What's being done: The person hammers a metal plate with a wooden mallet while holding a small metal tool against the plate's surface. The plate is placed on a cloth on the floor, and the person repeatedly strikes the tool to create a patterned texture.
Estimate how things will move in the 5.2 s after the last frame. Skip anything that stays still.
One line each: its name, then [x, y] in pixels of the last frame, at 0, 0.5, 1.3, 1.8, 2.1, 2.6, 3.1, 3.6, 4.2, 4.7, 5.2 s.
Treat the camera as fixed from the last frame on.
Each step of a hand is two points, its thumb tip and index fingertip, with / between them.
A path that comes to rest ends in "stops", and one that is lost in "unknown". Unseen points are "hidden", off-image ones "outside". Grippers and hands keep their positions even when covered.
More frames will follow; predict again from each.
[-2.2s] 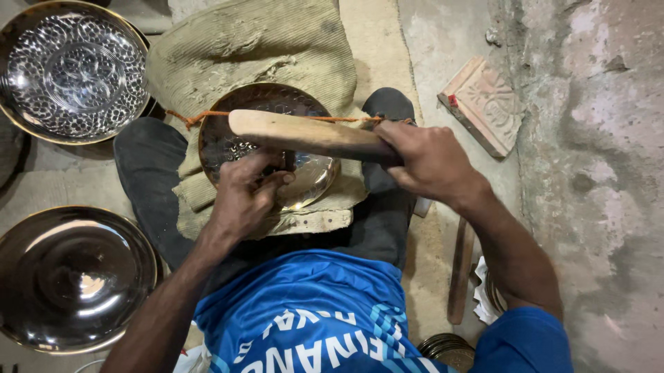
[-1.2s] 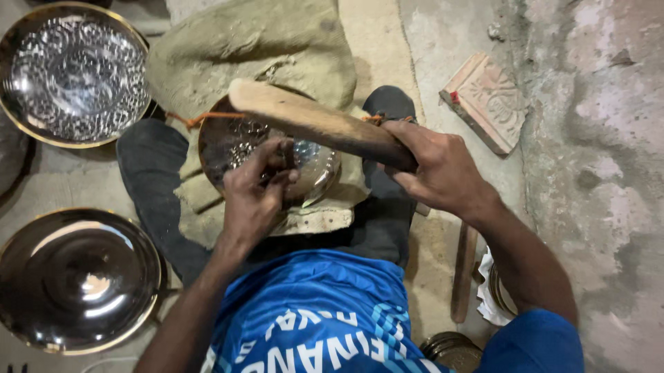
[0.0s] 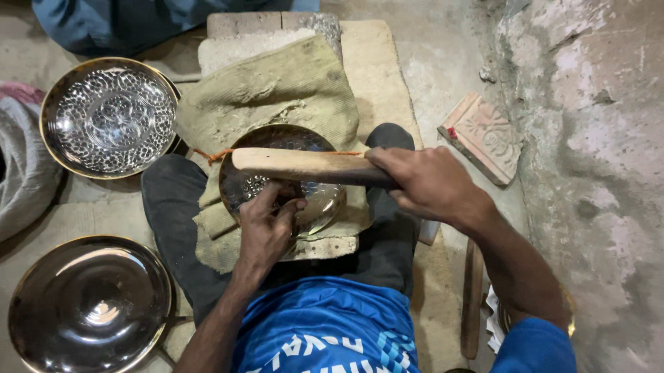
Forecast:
wooden mallet stick: [315, 167] [320, 157] [328, 174] [333, 168] [352, 145] [365, 122] [291, 111] [298, 140] [292, 160] [282, 146] [273, 136]
small metal punch: [289, 191] [293, 184] [296, 193] [296, 192] [309, 186] [289, 182] [288, 189] [280, 194] [276, 198] [274, 195] [276, 193]
left hand: [289, 201]/[294, 173] [289, 203]/[295, 176] [296, 203]/[299, 181] [301, 203]/[301, 177] [296, 207]/[308, 176] [299, 202]/[283, 171] [296, 201]/[296, 176] [289, 204]/[289, 179] [283, 207]/[286, 184] [281, 207]/[283, 181] [286, 205]/[285, 177]
right hand: [391, 191]/[370, 156] [392, 197]/[375, 152] [396, 202]/[383, 161] [399, 201]/[390, 165] [393, 206]/[391, 169] [397, 197]/[409, 146] [370, 187]/[359, 131] [372, 186]/[360, 133] [350, 189]/[329, 147] stops

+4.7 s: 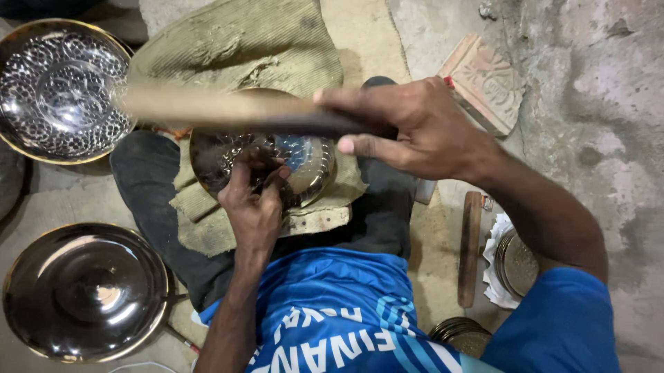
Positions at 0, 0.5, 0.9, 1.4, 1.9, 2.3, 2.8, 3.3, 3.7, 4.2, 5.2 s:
wooden mallet stick: [259, 113] [247, 102] [275, 132] [272, 131] [227, 88] [266, 134] [221, 110] [235, 81] [236, 127] [227, 101] [374, 159]
small metal punch: [259, 166] [262, 163] [264, 169] [251, 168] [260, 163] [268, 170] [265, 162] [265, 159] [267, 159] [268, 157] [327, 159]
left hand: [269, 178]/[268, 150] [274, 175]/[270, 146] [274, 178]/[273, 149] [281, 171]/[265, 157] [286, 166]/[270, 153] [286, 172]/[280, 155] [285, 166]/[274, 151] [284, 168]/[276, 149] [286, 168]/[273, 146] [290, 164]/[273, 149] [293, 158]/[331, 153]
right hand: [340, 155]/[319, 111] [340, 155]/[317, 106] [345, 163]/[322, 116] [356, 165]/[335, 116] [337, 100]/[329, 72] [340, 85]/[338, 79] [322, 87]/[297, 56] [331, 88]/[312, 68] [324, 91]/[317, 67] [339, 100]/[319, 77] [360, 210]/[378, 186]

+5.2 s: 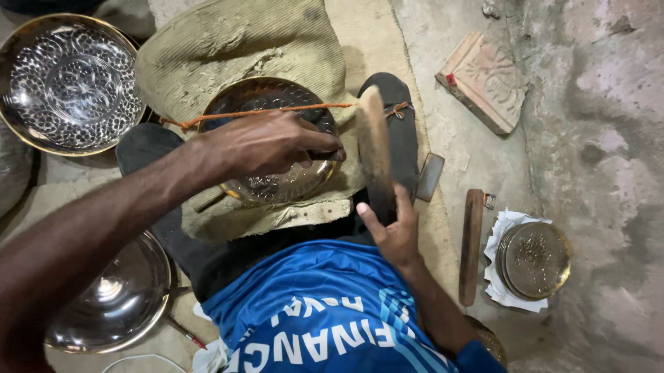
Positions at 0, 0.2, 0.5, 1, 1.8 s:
wooden mallet stick: [377, 155] [430, 176] [357, 169] [353, 164] [362, 168]
small metal punch: [330, 154] [329, 156] [323, 155] [316, 148] [326, 150]
right hand: [362, 206]/[380, 182] [363, 215]/[375, 205] [356, 226]/[370, 214] [362, 224]/[372, 211] [361, 228]/[370, 216]

